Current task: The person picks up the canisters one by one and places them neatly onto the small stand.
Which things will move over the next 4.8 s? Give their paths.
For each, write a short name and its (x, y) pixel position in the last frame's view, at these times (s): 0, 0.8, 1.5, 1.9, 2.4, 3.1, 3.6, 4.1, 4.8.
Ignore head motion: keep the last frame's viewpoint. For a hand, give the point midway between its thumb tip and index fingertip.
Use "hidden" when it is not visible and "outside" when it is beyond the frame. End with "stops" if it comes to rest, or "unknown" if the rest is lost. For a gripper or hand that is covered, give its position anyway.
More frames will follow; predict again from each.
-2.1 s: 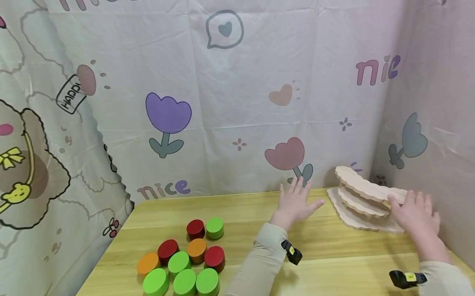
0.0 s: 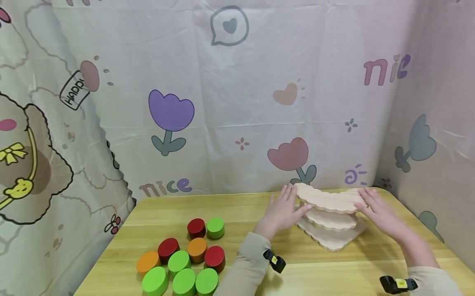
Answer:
three-tier wooden stand: (330, 215) (310, 220) (297, 219) stops
green round canister: (207, 281) (207, 281) (207, 281) (207, 281) (207, 281) (207, 281) (208, 280) (210, 282) (231, 275)
left hand: (300, 195) (279, 200) (264, 199) unknown
right hand: (357, 198) (332, 198) (316, 198) (317, 197) (321, 197) (321, 197) unknown

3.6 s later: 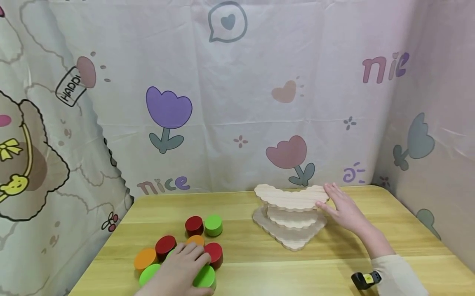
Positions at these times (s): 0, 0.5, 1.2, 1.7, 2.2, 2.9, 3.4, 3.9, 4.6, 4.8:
green round canister: (205, 278) (206, 280) (227, 273) (249, 257) (267, 237) (283, 214) (293, 201) (301, 194) (312, 189) (315, 187)
left hand: (208, 281) (209, 283) (229, 275) (249, 260) (266, 242) (281, 215) (291, 202) (300, 193) (311, 187) (313, 186)

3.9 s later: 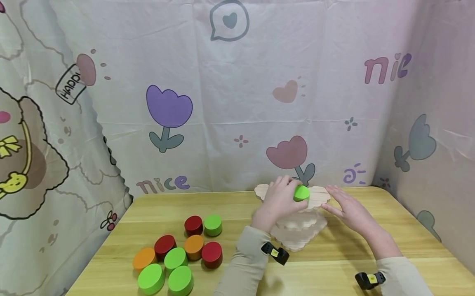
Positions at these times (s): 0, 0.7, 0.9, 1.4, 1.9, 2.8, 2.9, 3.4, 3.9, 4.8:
green round canister: (301, 194) (312, 189) (316, 187) stops
left hand: (301, 194) (311, 188) (314, 187) (318, 184) (318, 184) (305, 195) (303, 196) (290, 211) (274, 236) (221, 270)

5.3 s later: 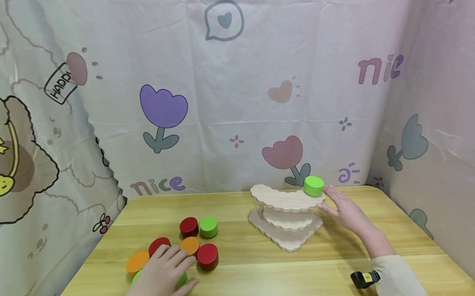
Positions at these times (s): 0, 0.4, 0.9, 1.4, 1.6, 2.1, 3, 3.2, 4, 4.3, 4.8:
green round canister: (181, 280) (178, 279) (177, 283) (185, 282) (190, 279) (209, 265) (243, 229) (251, 218) (282, 196) (288, 193) (295, 191)
left hand: (192, 277) (182, 282) (179, 288) (188, 284) (194, 282) (213, 267) (245, 232) (253, 223) (285, 196) (291, 192) (296, 189)

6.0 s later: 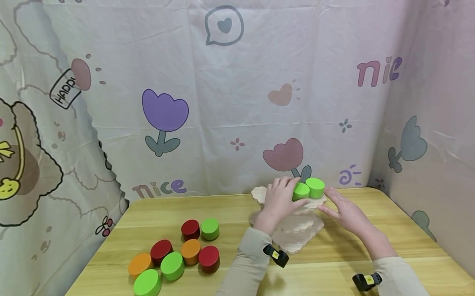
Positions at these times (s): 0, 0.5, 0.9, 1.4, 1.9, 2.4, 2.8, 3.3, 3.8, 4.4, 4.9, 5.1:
red round canister: (209, 258) (209, 258) (209, 258) (209, 258) (209, 258) (209, 258) (209, 258) (209, 259) (212, 259) (221, 255) (235, 247) (240, 243)
left hand: (302, 190) (295, 197) (286, 206) (272, 224) (256, 247) (232, 263) (215, 261) (207, 263) (208, 263) (218, 259) (232, 251) (237, 247)

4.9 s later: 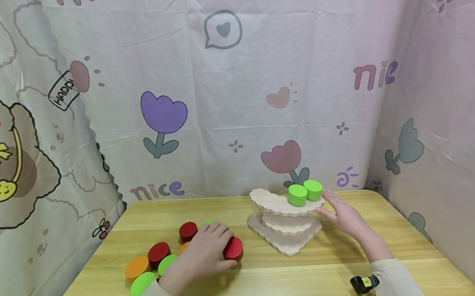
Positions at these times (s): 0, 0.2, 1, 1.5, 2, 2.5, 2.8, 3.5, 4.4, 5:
red round canister: (233, 249) (238, 245) (261, 219) (271, 203) (274, 198) (277, 196) stops
left hand: (230, 253) (235, 249) (258, 221) (268, 205) (272, 198) (275, 195) (277, 194) (271, 197) (259, 228) (237, 262)

